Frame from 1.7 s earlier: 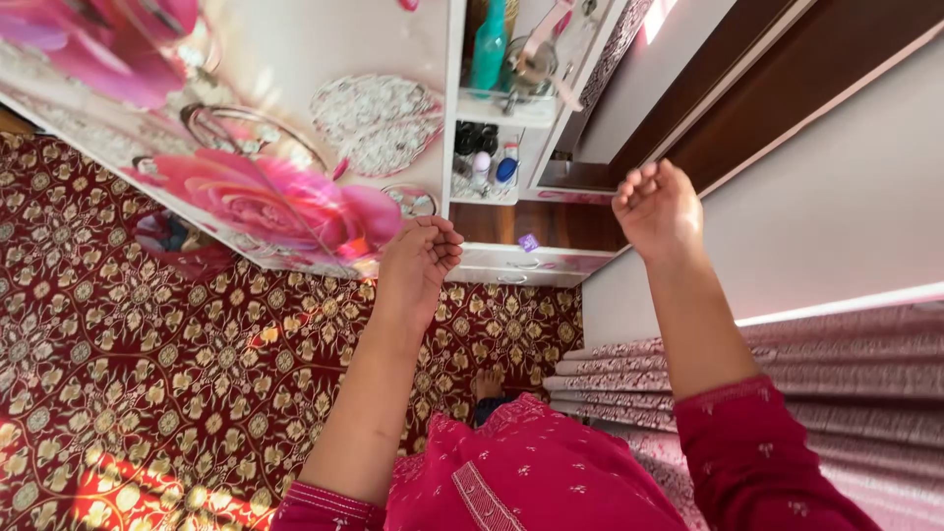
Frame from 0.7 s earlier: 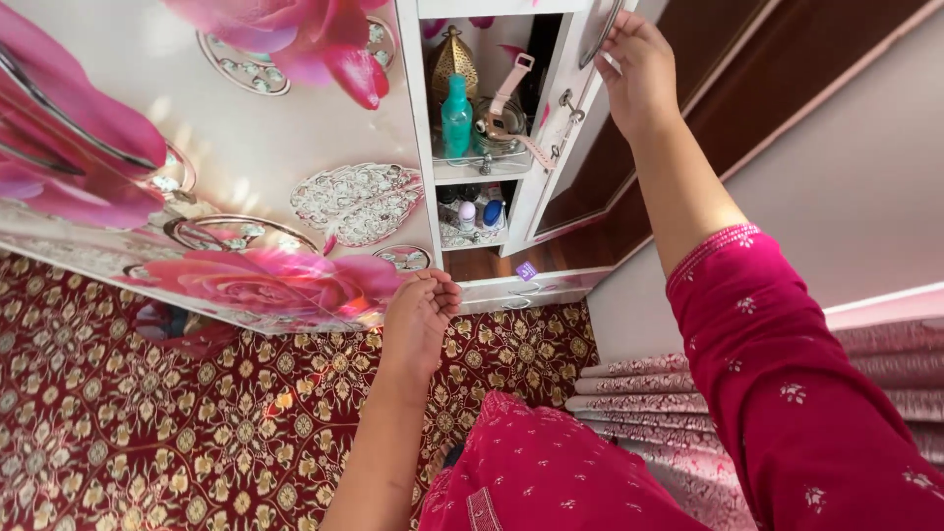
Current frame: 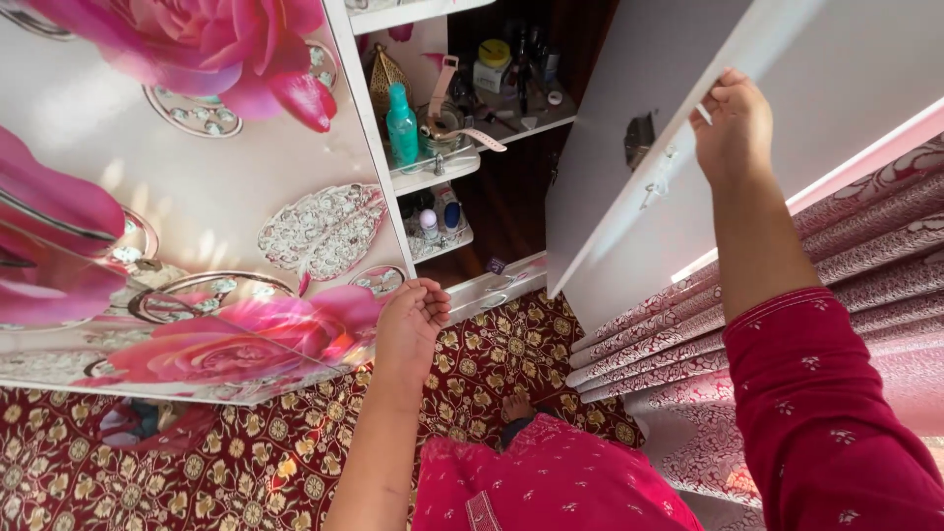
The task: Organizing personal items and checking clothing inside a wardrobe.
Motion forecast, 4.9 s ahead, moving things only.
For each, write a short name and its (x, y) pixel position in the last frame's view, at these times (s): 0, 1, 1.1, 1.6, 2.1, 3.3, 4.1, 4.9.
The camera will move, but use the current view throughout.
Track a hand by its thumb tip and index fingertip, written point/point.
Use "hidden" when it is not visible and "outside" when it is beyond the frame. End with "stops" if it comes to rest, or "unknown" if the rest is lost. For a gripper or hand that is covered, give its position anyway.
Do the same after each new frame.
white mirrored cabinet door: (656, 125) (714, 133) (675, 132) stops
pink strap wristwatch: (437, 127) (437, 127) (437, 127) (437, 127) (349, 176) (354, 173) (357, 143) hidden
round glass jar: (440, 130) (440, 130) (440, 130) (440, 130) (440, 130) (358, 185) (366, 152) (375, 165)
teal plastic bottle: (401, 127) (401, 127) (401, 127) (401, 127) (401, 127) (242, 201) (236, 195) (222, 173)
left hand: (421, 290)/(431, 287) (417, 300)/(427, 297) (416, 301)/(424, 297) (366, 307)/(374, 300) (354, 274)/(361, 270) (359, 244)/(316, 218) (359, 249)/(333, 233) (360, 227)/(338, 221)
right hand: (720, 91)/(715, 65) (734, 193)/(766, 168) (687, 203)/(710, 180) (403, 239)/(408, 199) (377, 177)/(386, 162) (382, 170)/(394, 164) (397, 118)/(390, 95) (395, 137)/(399, 131)

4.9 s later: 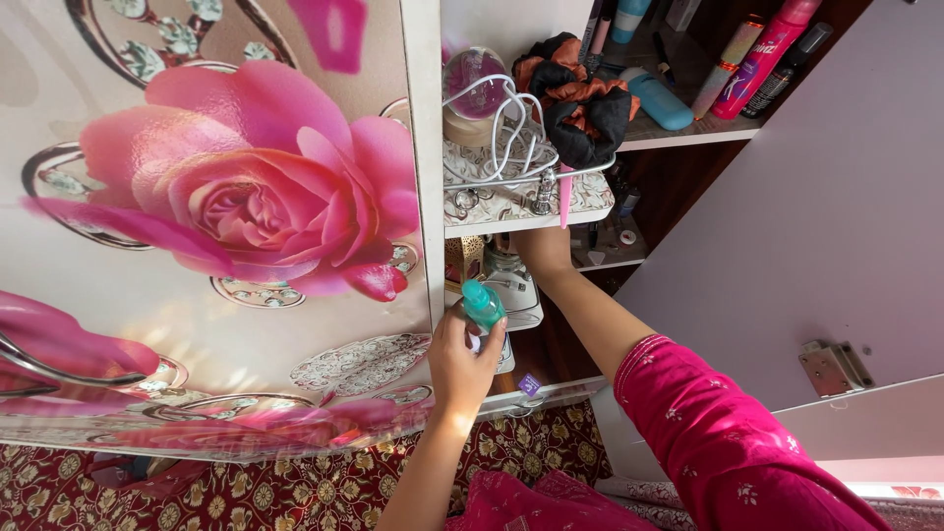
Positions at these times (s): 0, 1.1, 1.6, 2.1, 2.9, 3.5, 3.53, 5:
round glass jar: (504, 251) (509, 247) (526, 251) (526, 251) hidden hidden hidden hidden
teal plastic bottle: (482, 305) (487, 266) (496, 274) (542, 258) stops
glittery lip gloss tubes: (726, 66) (726, 66) (726, 66) (726, 66) (724, 160) (602, 297) (602, 297) outside
light blue bottle with white cap: (656, 99) (656, 99) (656, 99) (656, 99) (656, 99) (627, 111) (624, 110) outside
left hand: (503, 321)/(480, 312) (496, 285)/(471, 281) (504, 293)/(461, 279) (573, 315)/(559, 291) (620, 280)/(606, 248) (575, 265)/(591, 269) (574, 264)/(591, 268) outside
right hand: (513, 219)/(518, 214) (510, 219)/(522, 205) (557, 221)/(558, 206) (732, 159)/(739, 157) (702, 202)/(700, 187) (624, 135)/(659, 89) (622, 137)/(655, 92) outside

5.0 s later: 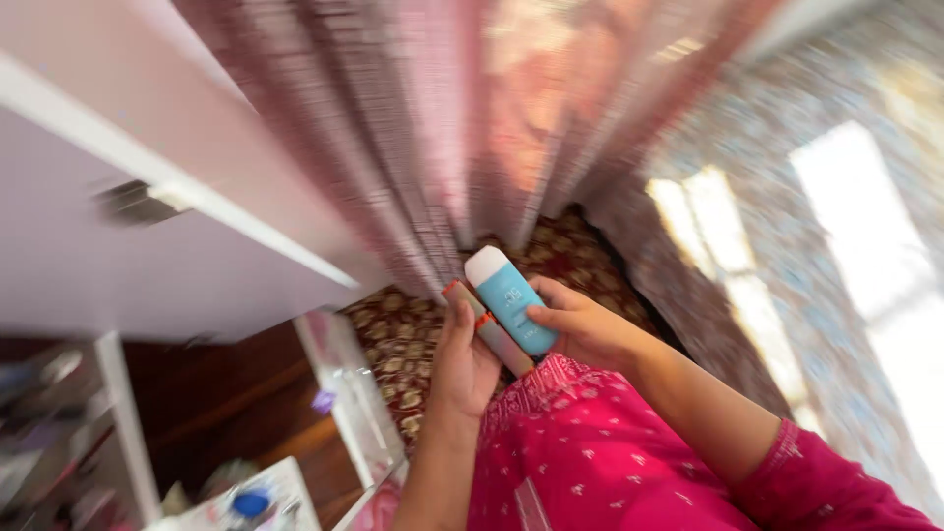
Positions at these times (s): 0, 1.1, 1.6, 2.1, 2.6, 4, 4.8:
glittery lip gloss tubes: (488, 329) (701, 311) (676, 286) stops
light blue bottle with white cap: (510, 301) (720, 317) (707, 283) (701, 316) stops
left hand: (457, 301)/(477, 276) (731, 339)/(733, 349) (717, 315)/(723, 321) (703, 314)/(712, 315) outside/(392, 506) outside outside
right hand: (531, 306)/(513, 297) (763, 306)/(758, 307) (760, 265)/(748, 274) (739, 291)/(730, 293) (429, 431)/(430, 441) (113, 474)/(117, 483) (25, 502)/outside

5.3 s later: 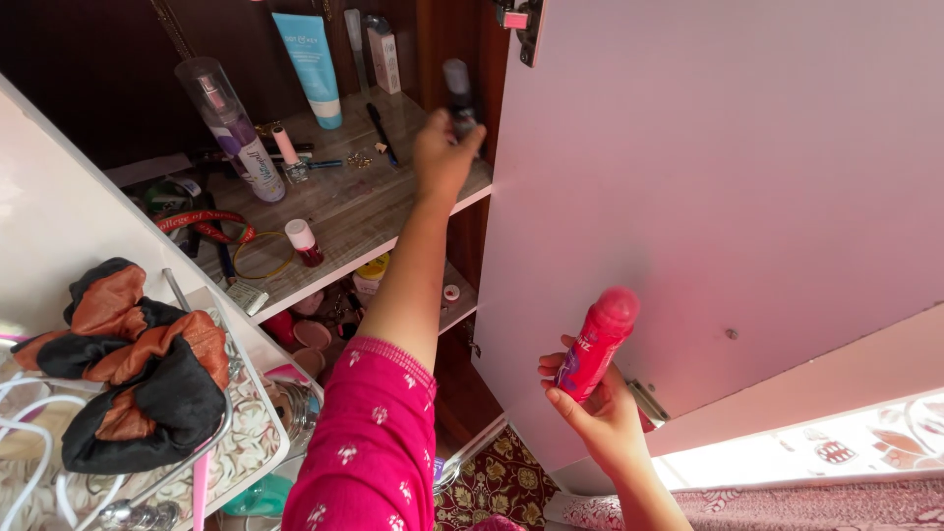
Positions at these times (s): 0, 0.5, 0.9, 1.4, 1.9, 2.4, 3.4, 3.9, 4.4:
pink deodorant can: (594, 345) (619, 368) outside outside outside outside outside hidden hidden
black spray bottle with clear cap: (460, 103) (479, 348) outside outside outside outside outside hidden hidden
left hand: (485, 137)/(466, 123) (495, 343)/(480, 312) outside outside outside outside outside outside (396, 438)/(403, 440)
right hand: (550, 392)/(567, 338) (576, 424)/(580, 365) outside outside outside outside outside outside (514, 464)/(502, 468)

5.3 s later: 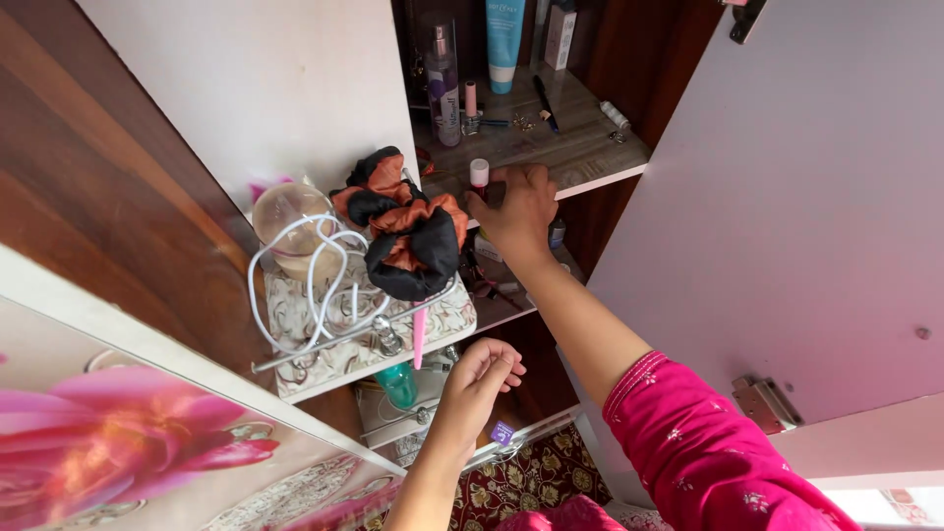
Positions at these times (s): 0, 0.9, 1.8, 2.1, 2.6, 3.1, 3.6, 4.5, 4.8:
small red bottle with white cap: (479, 178) (551, 323) (515, 305) (522, 319) (437, 345) (437, 345) (437, 345) hidden hidden
left hand: (508, 358)/(517, 361) (539, 409)/(543, 410) (534, 392)/(536, 394) (553, 388)/(552, 382) (545, 379)/(542, 370) (522, 359)/(519, 349) (358, 474)/(358, 462) outside outside
right hand: (470, 200)/(493, 178) (543, 340)/(546, 317) (510, 326)/(519, 298) (519, 341)/(525, 311) (598, 342)/(576, 313) (572, 300)/(549, 278) (445, 432)/(424, 426) outside outside

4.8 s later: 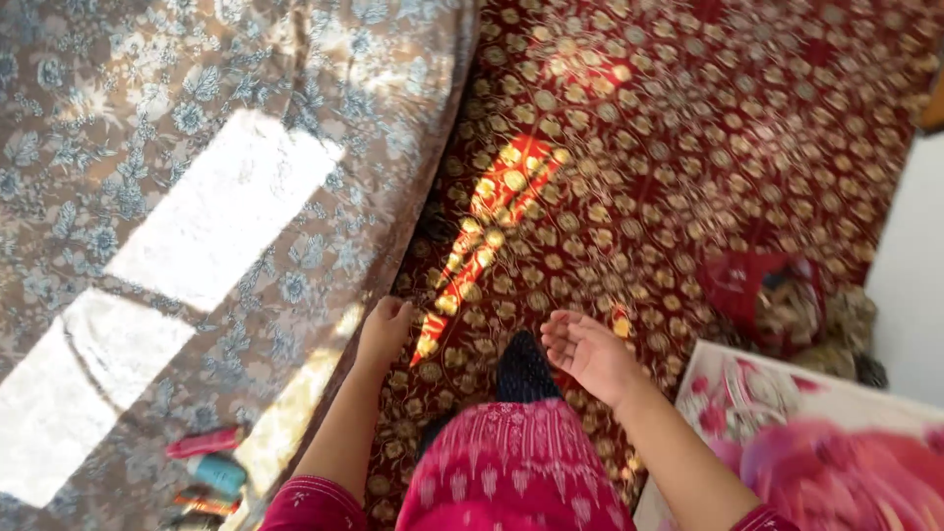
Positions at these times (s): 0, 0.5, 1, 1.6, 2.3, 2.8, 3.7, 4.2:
crumpled grey cloth: (435, 229) (435, 229) (464, 227) (511, 224) (654, 393) outside outside outside
left hand: (409, 304)/(404, 309) (385, 231)/(367, 228) (403, 246)/(377, 235) (391, 263)/(362, 243) (666, 397)/(675, 349) outside outside outside
right hand: (572, 320)/(557, 312) (470, 219)/(471, 215) (463, 202)/(458, 203) (527, 234)/(540, 222) (703, 455)/(717, 435) outside outside outside

